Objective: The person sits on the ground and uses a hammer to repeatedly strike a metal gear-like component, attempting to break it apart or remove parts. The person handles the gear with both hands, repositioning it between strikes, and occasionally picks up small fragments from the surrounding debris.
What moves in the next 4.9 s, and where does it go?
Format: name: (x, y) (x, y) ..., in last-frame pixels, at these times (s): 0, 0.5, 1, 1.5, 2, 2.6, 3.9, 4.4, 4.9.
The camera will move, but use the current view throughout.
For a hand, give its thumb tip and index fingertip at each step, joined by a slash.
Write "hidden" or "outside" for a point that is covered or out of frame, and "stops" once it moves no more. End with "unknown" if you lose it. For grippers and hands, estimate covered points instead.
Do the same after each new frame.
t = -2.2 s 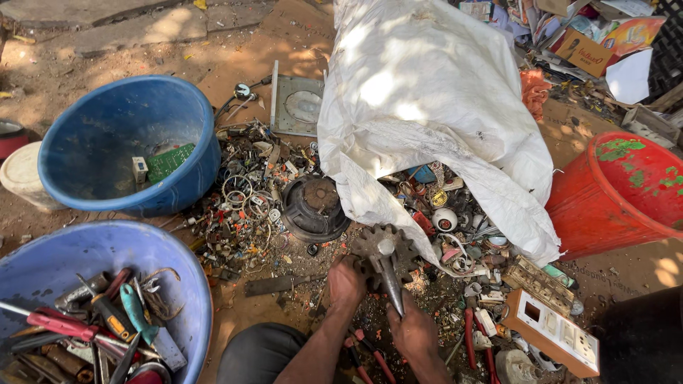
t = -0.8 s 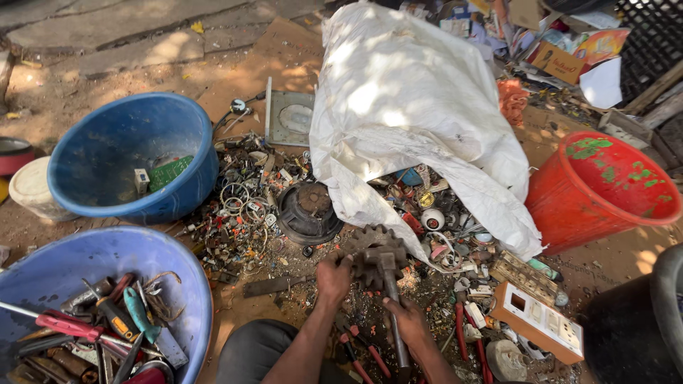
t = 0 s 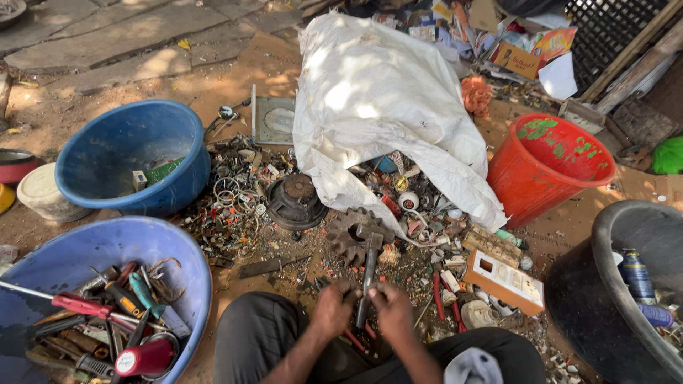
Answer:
metal hammer: (368, 272) (368, 272) (368, 272) (368, 272) (368, 272) (368, 268) (362, 247) stops
small dark scrap part: (359, 290) (363, 300) (347, 284) (362, 289) (330, 268) (334, 239) stops
left hand: (356, 295)/(358, 296) (359, 297)/(362, 301) (348, 285)/(348, 287) (357, 286)/(362, 282) (330, 266)/(336, 259) (333, 239)/(334, 235) stops
right hand: (373, 290)/(369, 289) (374, 294)/(368, 296) (375, 282)/(377, 284) (369, 283)/(366, 280) (362, 296)/(373, 277) (366, 265)/(360, 272) (358, 267)/(370, 254) stops

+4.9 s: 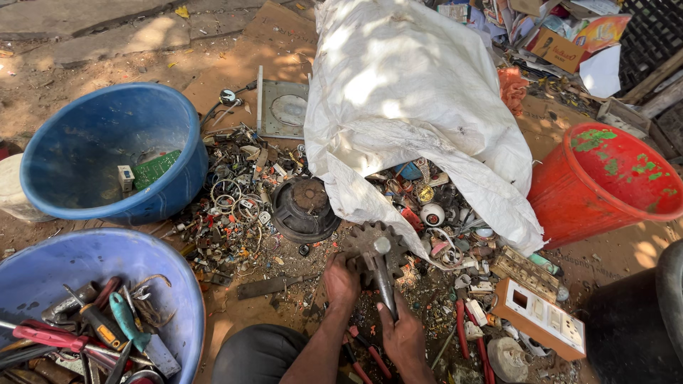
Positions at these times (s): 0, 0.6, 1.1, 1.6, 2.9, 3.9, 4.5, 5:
metal hammer: (384, 277) (383, 277) (399, 306) (405, 308) stops
small dark scrap part: (355, 263) (355, 263) (382, 297) (393, 331) (390, 322) hidden (434, 334) hidden
left hand: (346, 259)/(353, 255) (347, 261)/(353, 257) (385, 296)/(390, 295) (385, 320)/(390, 321) (382, 320)/(387, 314) (360, 297)/(355, 290) (365, 297)/(364, 290) (364, 296)/(361, 287)
right hand: (381, 304)/(393, 285) (380, 304)/(392, 292) (401, 306)/(402, 296) (402, 327)/(392, 325) (403, 316)/(398, 315) (414, 294)/(414, 289) (443, 314)/(432, 308) outside

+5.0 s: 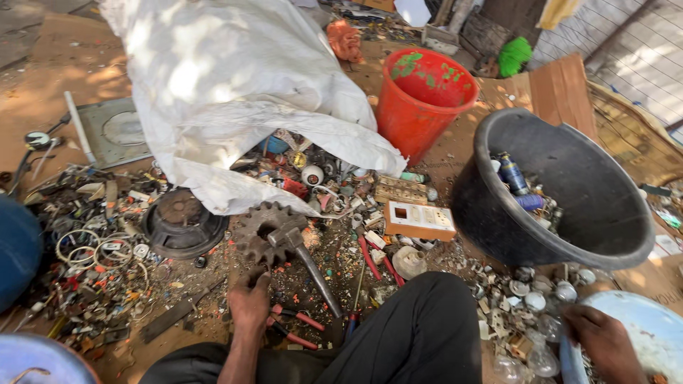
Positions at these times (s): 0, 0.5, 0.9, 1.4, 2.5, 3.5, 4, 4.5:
metal hammer: (311, 267) (311, 267) (311, 267) (311, 267) (274, 249) (263, 254) (251, 246) (252, 249)
small metal ring part: hidden hidden hidden (306, 251) (255, 260) (244, 262) (245, 255) (244, 256)
left hand: (266, 276)/(262, 269) (278, 288)/(274, 297) (277, 283)/(272, 280) (286, 274)/(291, 268) (247, 262)/(245, 260) stops
right hand: (562, 332)/(556, 318) (478, 258)/(477, 246) (379, 226)/(382, 224) (316, 248)/(320, 245) (279, 265)/(286, 248) (278, 267)/(288, 253) (272, 260)/(280, 242) (278, 265)/(283, 247)

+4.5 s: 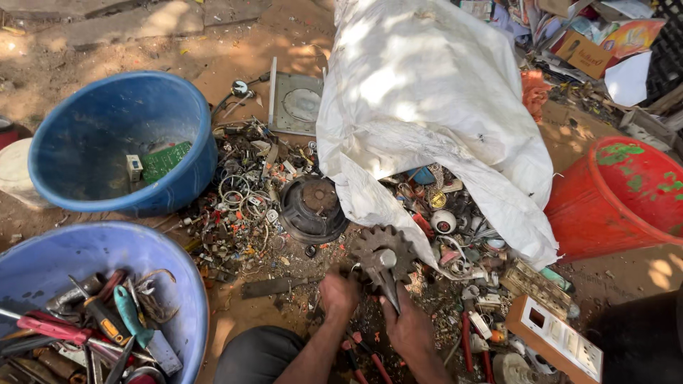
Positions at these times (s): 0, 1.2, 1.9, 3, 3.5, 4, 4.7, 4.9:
metal hammer: (390, 285) (394, 284) (427, 328) stops
small metal ring part: (355, 272) (357, 267) (389, 300) (409, 327) (413, 311) (404, 312) (396, 324) (388, 304)
left hand: (354, 278)/(350, 273) (356, 278)/(349, 278) (380, 297)/(383, 290) (399, 320)/(407, 305) (394, 319)/(405, 307) (394, 310)/(398, 303) (390, 315)/(401, 310) (376, 296)/(382, 288)
right hand: (389, 301)/(398, 284) (387, 304)/(392, 298) (406, 313)/(407, 298) (420, 329)/(414, 326) (423, 324)/(425, 311) (412, 326)/(414, 310) (401, 330)/(394, 327) (399, 322)/(395, 313)

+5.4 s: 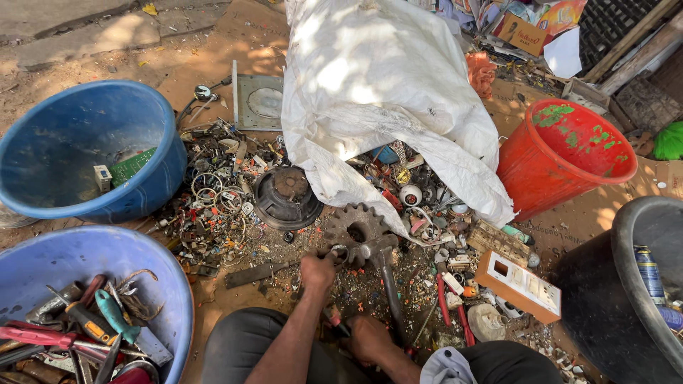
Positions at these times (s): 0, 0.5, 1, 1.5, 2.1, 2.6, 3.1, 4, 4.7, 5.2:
metal hammer: (390, 288) (390, 288) (390, 288) (388, 268) (372, 268) (389, 261) (381, 264) (395, 311) (383, 298) (383, 298)
pliers with red and black handles: (335, 320) (376, 286) (359, 309) (353, 328) stops
small metal ring part: (337, 254) (334, 245) (340, 243) (338, 248) (340, 247) (337, 240) (339, 243) (385, 284) (412, 322) (663, 299)
left hand: (335, 251)/(334, 251) (324, 238)/(326, 234) (328, 250)/(329, 246) (336, 255)/(337, 246) (337, 260)/(338, 249) (333, 260)/(337, 250) (330, 259)/(339, 251) (368, 285)/(374, 284) (395, 318)/(400, 312) (333, 276)/(336, 271)
right hand: (341, 343)/(352, 335) (372, 306)/(367, 301) (360, 333)/(367, 327) (379, 281)/(386, 287) (375, 278)/(376, 284) (389, 272)/(379, 288) (375, 273)/(375, 283) (401, 284)/(401, 274) (431, 318)/(416, 325) (598, 294)/(579, 283)

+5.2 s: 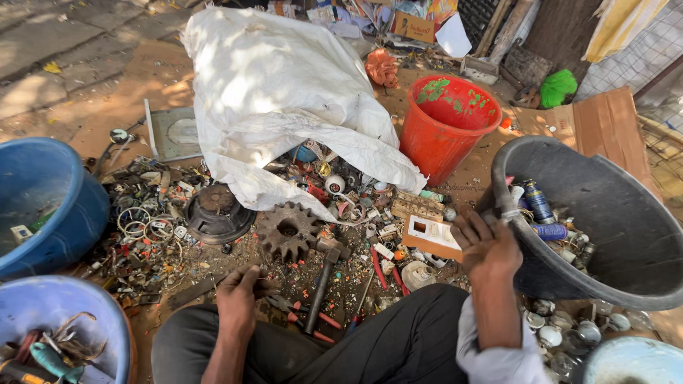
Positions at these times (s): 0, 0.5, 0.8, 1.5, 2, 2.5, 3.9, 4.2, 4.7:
metal hammer: (321, 285) (321, 285) (321, 285) (321, 285) (321, 285) (328, 275) (303, 241) (292, 247) (290, 247)
small pale scrap piece: hidden hidden hidden (308, 257) (291, 249) (277, 254) stops
left hand: (259, 270)/(264, 266) (274, 275)/(272, 270) (275, 274)/(275, 270) (297, 262)/(299, 257) (286, 253)/(290, 256) (277, 252)/(273, 250) (275, 248)/(272, 247) (273, 252)/(273, 251) (269, 254)/(270, 251)
right hand: (467, 224)/(458, 220) (368, 233)/(369, 234) (368, 234)/(368, 236) (315, 252)/(316, 249) (310, 260)/(313, 252) (321, 274)/(331, 268) (303, 262)/(313, 239) (298, 267)/(306, 242) (296, 268)/(305, 242)

